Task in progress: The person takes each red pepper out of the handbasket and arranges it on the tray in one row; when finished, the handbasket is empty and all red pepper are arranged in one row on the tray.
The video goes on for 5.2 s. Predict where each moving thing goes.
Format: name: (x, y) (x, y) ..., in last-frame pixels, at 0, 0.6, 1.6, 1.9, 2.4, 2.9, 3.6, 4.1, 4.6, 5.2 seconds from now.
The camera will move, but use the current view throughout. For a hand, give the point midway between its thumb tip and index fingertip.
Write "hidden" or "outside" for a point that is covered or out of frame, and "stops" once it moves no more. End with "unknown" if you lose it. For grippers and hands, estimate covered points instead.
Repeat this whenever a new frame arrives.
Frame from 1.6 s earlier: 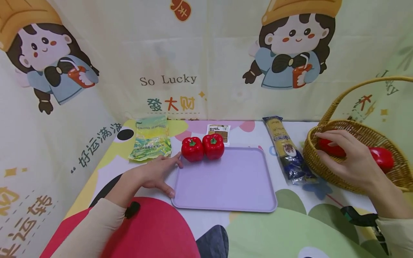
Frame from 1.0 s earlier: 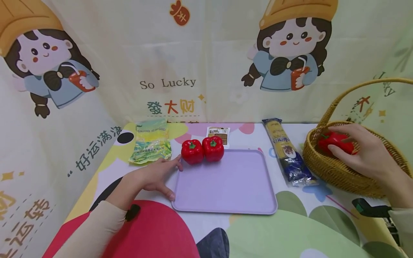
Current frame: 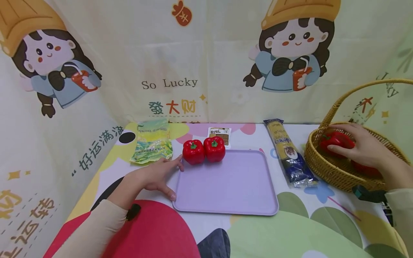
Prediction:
red bell pepper: (338, 143) (336, 144) (334, 146) (338, 145) (338, 144) (330, 143) (311, 142) (294, 143) (280, 144) (263, 145)
right hand: (331, 138) (330, 144) (334, 146) (338, 146) (340, 145) (335, 147) (315, 146) (297, 149) (283, 148) (268, 150)

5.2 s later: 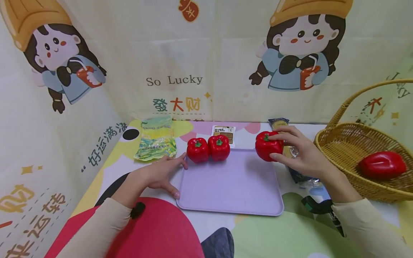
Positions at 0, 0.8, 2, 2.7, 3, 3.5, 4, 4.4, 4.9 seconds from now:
red bell pepper: (269, 145) (252, 146) (241, 149) stops
right hand: (273, 150) (255, 147) (245, 154) (245, 153) (245, 153) (246, 152) (250, 151) (259, 152) (276, 152)

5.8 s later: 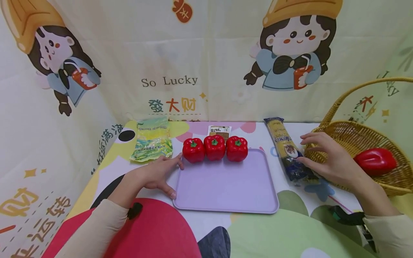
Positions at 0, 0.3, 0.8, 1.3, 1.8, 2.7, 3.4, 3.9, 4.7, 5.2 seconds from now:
red bell pepper: (376, 161) (376, 161) (376, 161) (376, 161) (376, 161) (367, 160) (358, 158) (355, 156) (351, 150) (351, 149)
right hand: (303, 155) (316, 156) (330, 157) (342, 153) (361, 147) (375, 145) (372, 146) (366, 149) (353, 146) (351, 144)

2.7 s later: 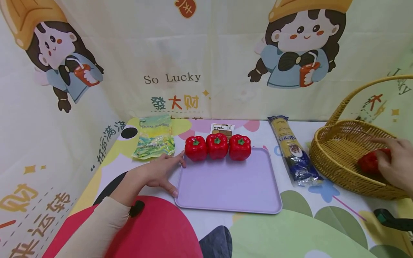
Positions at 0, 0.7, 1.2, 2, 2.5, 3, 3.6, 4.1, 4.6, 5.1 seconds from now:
red bell pepper: (376, 162) (366, 159) (364, 158) (360, 152) (360, 150) (350, 150) (332, 147) (312, 149) (293, 150) (279, 153)
right hand: (384, 146) (381, 147) (374, 150) (361, 146) (359, 144) (347, 145) (330, 146) (311, 149) (291, 152) (277, 153)

